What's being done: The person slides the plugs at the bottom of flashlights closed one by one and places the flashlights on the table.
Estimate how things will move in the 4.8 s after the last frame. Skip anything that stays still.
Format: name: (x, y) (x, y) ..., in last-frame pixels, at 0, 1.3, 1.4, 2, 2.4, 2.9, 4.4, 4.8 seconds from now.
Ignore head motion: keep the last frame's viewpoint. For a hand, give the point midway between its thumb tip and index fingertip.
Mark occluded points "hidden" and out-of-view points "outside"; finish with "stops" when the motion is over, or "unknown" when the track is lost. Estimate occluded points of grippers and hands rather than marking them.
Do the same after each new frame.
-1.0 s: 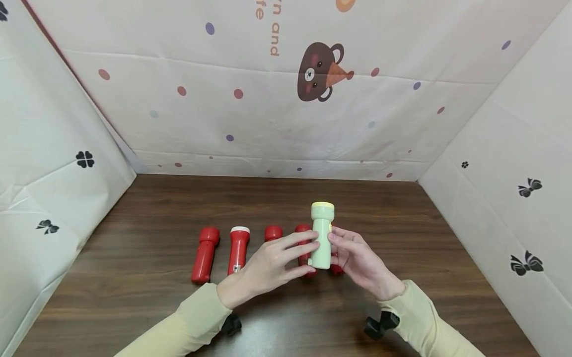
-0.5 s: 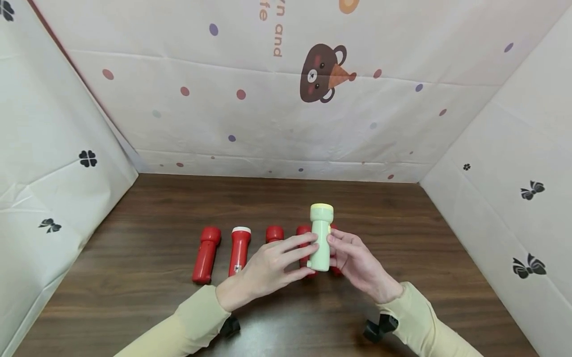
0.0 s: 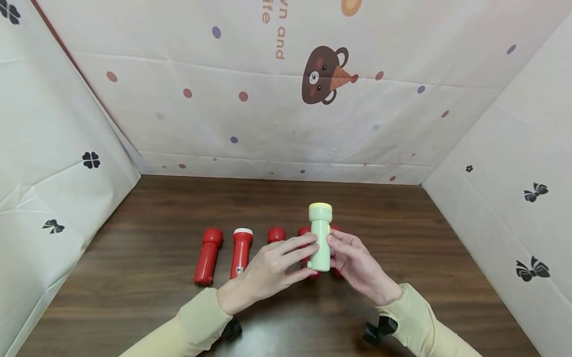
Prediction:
left hand: (319, 264) (317, 259) (317, 258) (317, 259) (318, 259) (318, 258) (311, 232) (316, 225)

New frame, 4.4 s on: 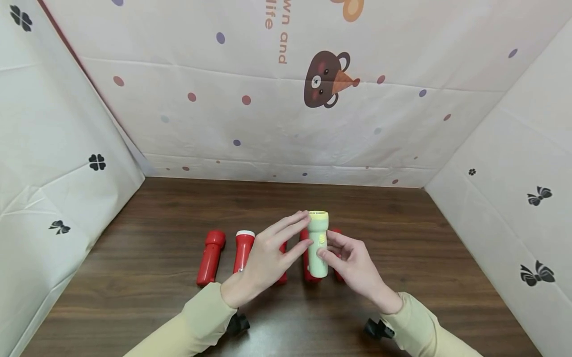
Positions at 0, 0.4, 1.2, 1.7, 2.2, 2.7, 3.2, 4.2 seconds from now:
pale green flashlight with yellow rim: (318, 244) (319, 242) (332, 241) (345, 241) (361, 243) (366, 247) (366, 252) (365, 256)
left hand: (313, 234) (318, 227) (329, 222) (341, 219) (357, 222) (361, 227) (361, 235) (361, 240)
right hand: (318, 245) (319, 243) (332, 241) (345, 241) (361, 244) (365, 248) (367, 256) (366, 261)

